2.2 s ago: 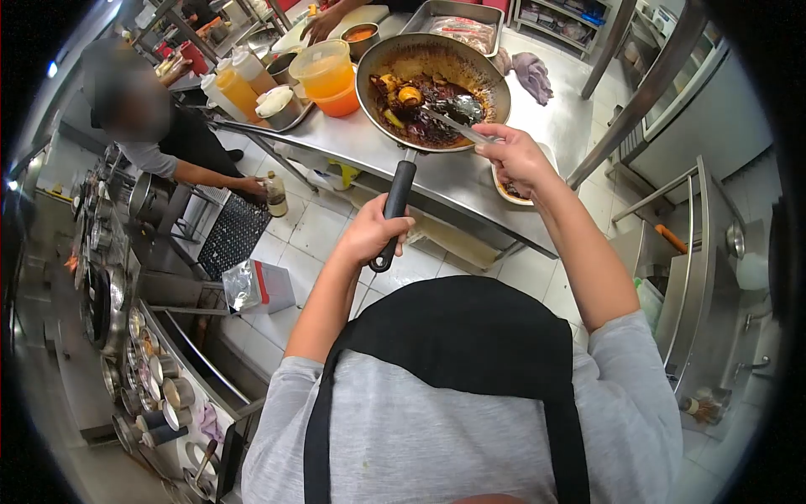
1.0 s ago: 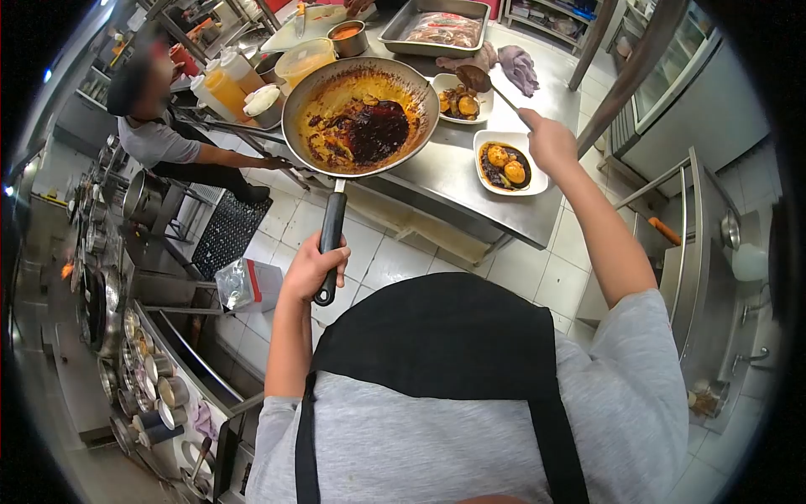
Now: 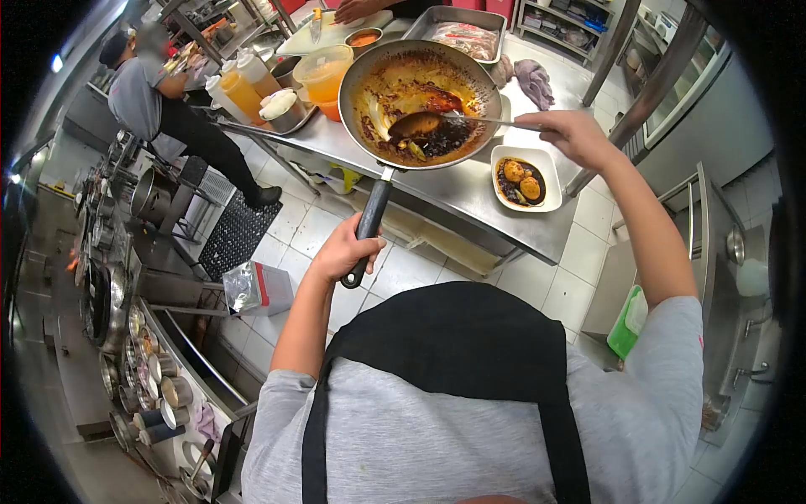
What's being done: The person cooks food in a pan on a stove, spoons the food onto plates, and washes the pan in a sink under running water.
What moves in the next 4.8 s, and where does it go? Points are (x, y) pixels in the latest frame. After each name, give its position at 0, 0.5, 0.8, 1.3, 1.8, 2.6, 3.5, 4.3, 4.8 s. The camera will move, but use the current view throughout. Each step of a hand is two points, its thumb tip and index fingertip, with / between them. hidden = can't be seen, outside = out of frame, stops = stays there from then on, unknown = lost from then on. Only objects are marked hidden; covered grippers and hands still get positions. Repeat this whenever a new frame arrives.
frying pan with black handle: (419, 107) (413, 99) (419, 92) (431, 100) (414, 106) (383, 118) (436, 105) (393, 136) (368, 134)
long metal serving spoon: (463, 120) (472, 103) (490, 110) (461, 138) (486, 92) (531, 92) (482, 144) (526, 109) (528, 91)
left hand: (384, 244)/(379, 233) (383, 236)/(377, 224) (394, 223)/(387, 213) (417, 214)/(410, 209) (395, 231)/(388, 224) (373, 257)/(365, 248) (413, 230)/(405, 222) (379, 267)/(372, 260) (364, 268)/(355, 260)
right hand: (544, 136)/(517, 118) (541, 134)/(523, 111) (544, 146)/(529, 121) (499, 158)/(487, 143) (536, 114)/(525, 99) (563, 131)/(559, 109) (540, 166)/(526, 149) (562, 131)/(554, 116) (566, 121)/(559, 105)

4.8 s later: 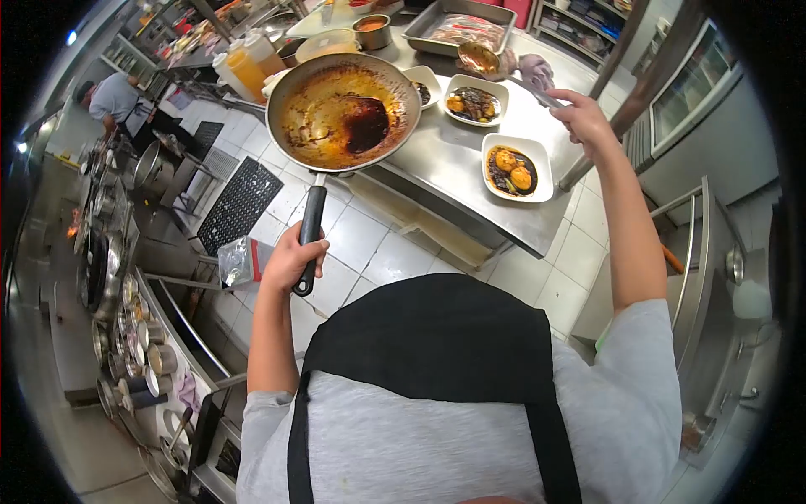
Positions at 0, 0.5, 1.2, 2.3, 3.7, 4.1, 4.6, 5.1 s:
frying pan with black handle: (343, 116) (349, 111) (350, 127) (344, 134) (364, 199) (320, 204) (273, 185) (399, 190)
long metal serving spoon: (514, 79) (427, 96) (422, 109) (447, 69) (566, 246) (383, 303) (294, 236) (379, 198)
left hand: (328, 244)/(322, 237) (328, 246)/(322, 239) (336, 253)/(332, 245) (336, 265)/(330, 258) (256, 379)/(259, 358) (169, 296)/(182, 280) (211, 209)/(224, 206) (296, 173)/(310, 171)
right hand: (551, 112)/(546, 96) (492, 121)/(472, 101) (484, 120)/(468, 108) (497, 86)/(487, 75) (616, 396)/(626, 343) (299, 473)/(344, 441) (218, 263)/(239, 256) (454, 343)/(459, 342)

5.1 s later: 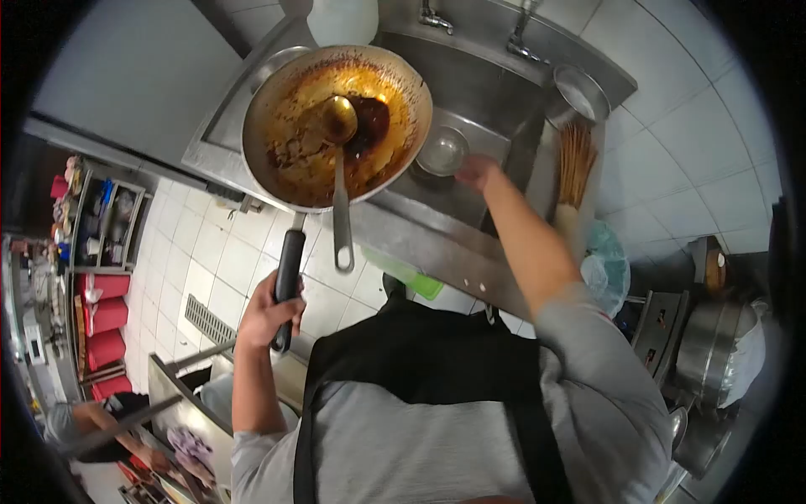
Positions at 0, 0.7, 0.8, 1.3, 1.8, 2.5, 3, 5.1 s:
frying pan with black handle: (336, 131) (334, 123) (339, 119) (386, 101) (411, 136) (427, 151) stops
long metal serving spoon: (340, 176) (329, 153) (333, 148) (380, 122) (455, 170) (390, 151) stops
small steel bowl: (441, 151) (437, 143) (444, 139) (467, 88) (434, 125) (445, 115) (448, 109) (224, 110)
left hand: (302, 305)/(299, 287) (274, 223)/(274, 213) (271, 214)/(273, 204) (303, 156)/(306, 153) (358, 152)/(354, 151) (380, 132)/(382, 123) (238, 210)/(233, 205) (231, 157)/(218, 147)
right hand: (465, 156)/(463, 158) (447, 155)/(451, 150) (457, 149)/(461, 149) (498, 105)/(505, 100) (456, 130)/(466, 127) (470, 123)/(473, 124) (466, 105)/(462, 95) (458, 97)/(457, 98)

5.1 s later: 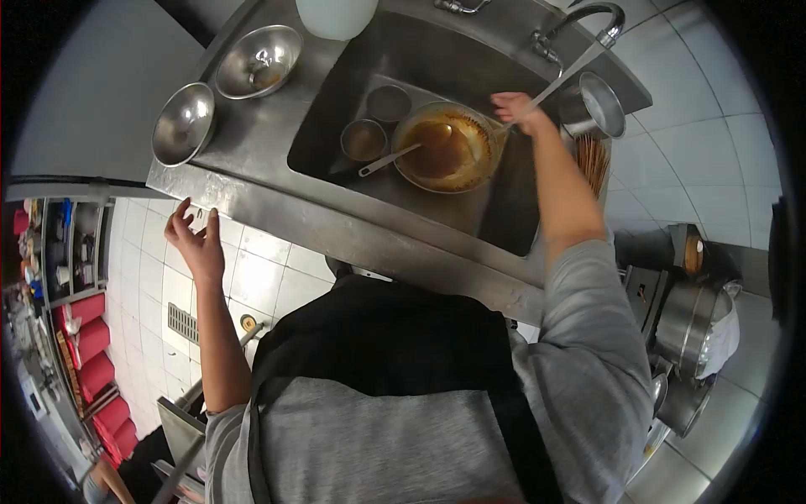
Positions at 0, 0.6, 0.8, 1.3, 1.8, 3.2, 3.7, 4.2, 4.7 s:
long metal serving spoon: (403, 152) (403, 152) (402, 154) (473, 137) (510, 131) (463, 142) (466, 146) (459, 155) (474, 140)
green soapy scouring pad: hidden hidden hidden hidden hidden hidden (544, 129) (494, 183) (570, 158)
left hand: (214, 211)/(190, 198) (281, 246)/(264, 227) (263, 269)/(245, 253) (381, 149)/(380, 139) (507, 128)/(513, 139) (450, 146)/(442, 141) (461, 154)/(449, 150) (464, 165)/(455, 153) (458, 146)/(446, 136)
right hand: (499, 101)/(495, 99) (375, 166)/(375, 161) (365, 175)/(366, 171) (495, 107)/(489, 107) (509, 159)/(516, 151) (587, 106)/(583, 98) (543, 137)/(561, 113) (495, 197)/(497, 178) (566, 145)/(559, 131)

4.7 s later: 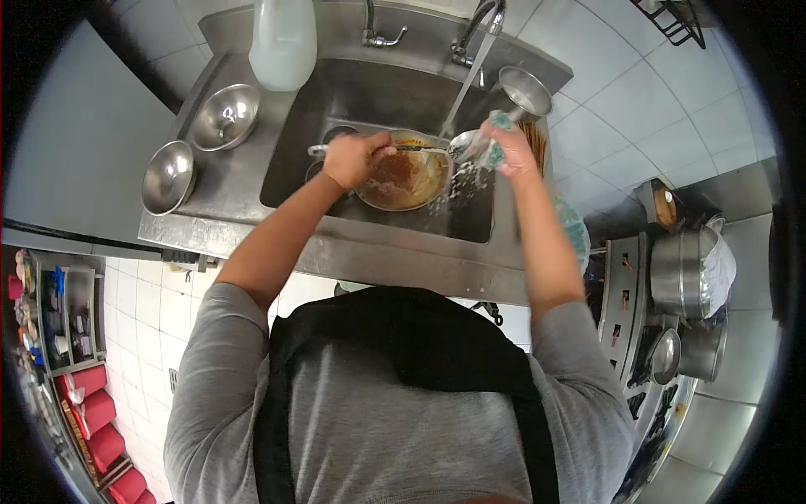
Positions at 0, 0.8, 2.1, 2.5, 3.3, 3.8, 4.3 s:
long metal serving spoon: (413, 149) (439, 151) (441, 118) (447, 119) (441, 118) (440, 114) (460, 101)
green soapy scouring pad: (496, 139) (473, 143) hidden hidden hidden hidden hidden
left hand: (395, 152)/(384, 148) (403, 148)/(416, 155) (444, 113)/(443, 123) (447, 114)/(447, 122) (444, 116)/(436, 123) (445, 111)/(441, 126) (457, 107)/(453, 123)
right hand: (487, 128)/(482, 120) (498, 123)/(483, 125) (440, 95)/(441, 95) (447, 99)/(449, 93) (451, 101)/(455, 97) (443, 87)/(439, 85) (475, 69)/(475, 61)

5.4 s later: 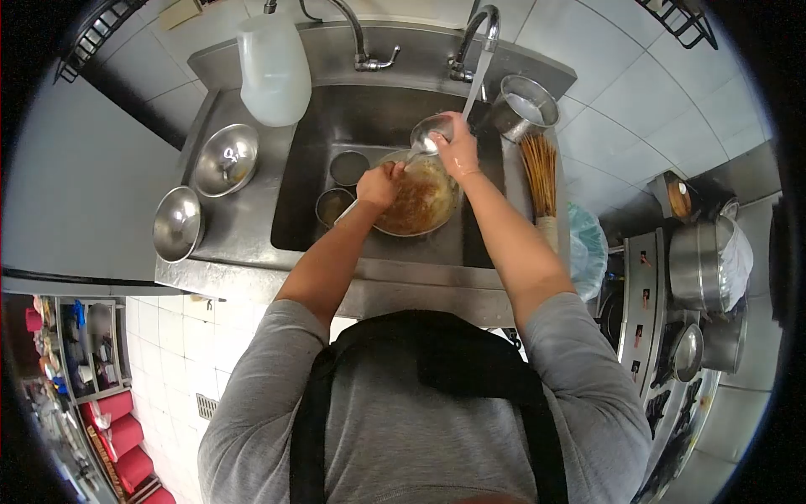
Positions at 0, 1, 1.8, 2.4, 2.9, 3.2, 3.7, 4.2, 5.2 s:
long metal serving spoon: (405, 161) (426, 134) (433, 146) (435, 160) (453, 152) (443, 148) (550, 115) (741, 137) hidden
left hand: (404, 165)/(394, 174) (434, 137)/(437, 144) (440, 148)/(440, 147) (441, 145)/(445, 158) (467, 130)/(469, 144) (458, 130)/(450, 148) (506, 177)/(493, 190) (565, 249)/(578, 214) (363, 310)/(353, 280)
right hand: (439, 126)/(442, 118) (442, 98)/(439, 89) (444, 84)/(457, 92) (455, 104)/(452, 103) (458, 89)/(459, 85) (499, 108)/(491, 106) (593, 116)/(584, 114) (733, 133)/(729, 134) unknown

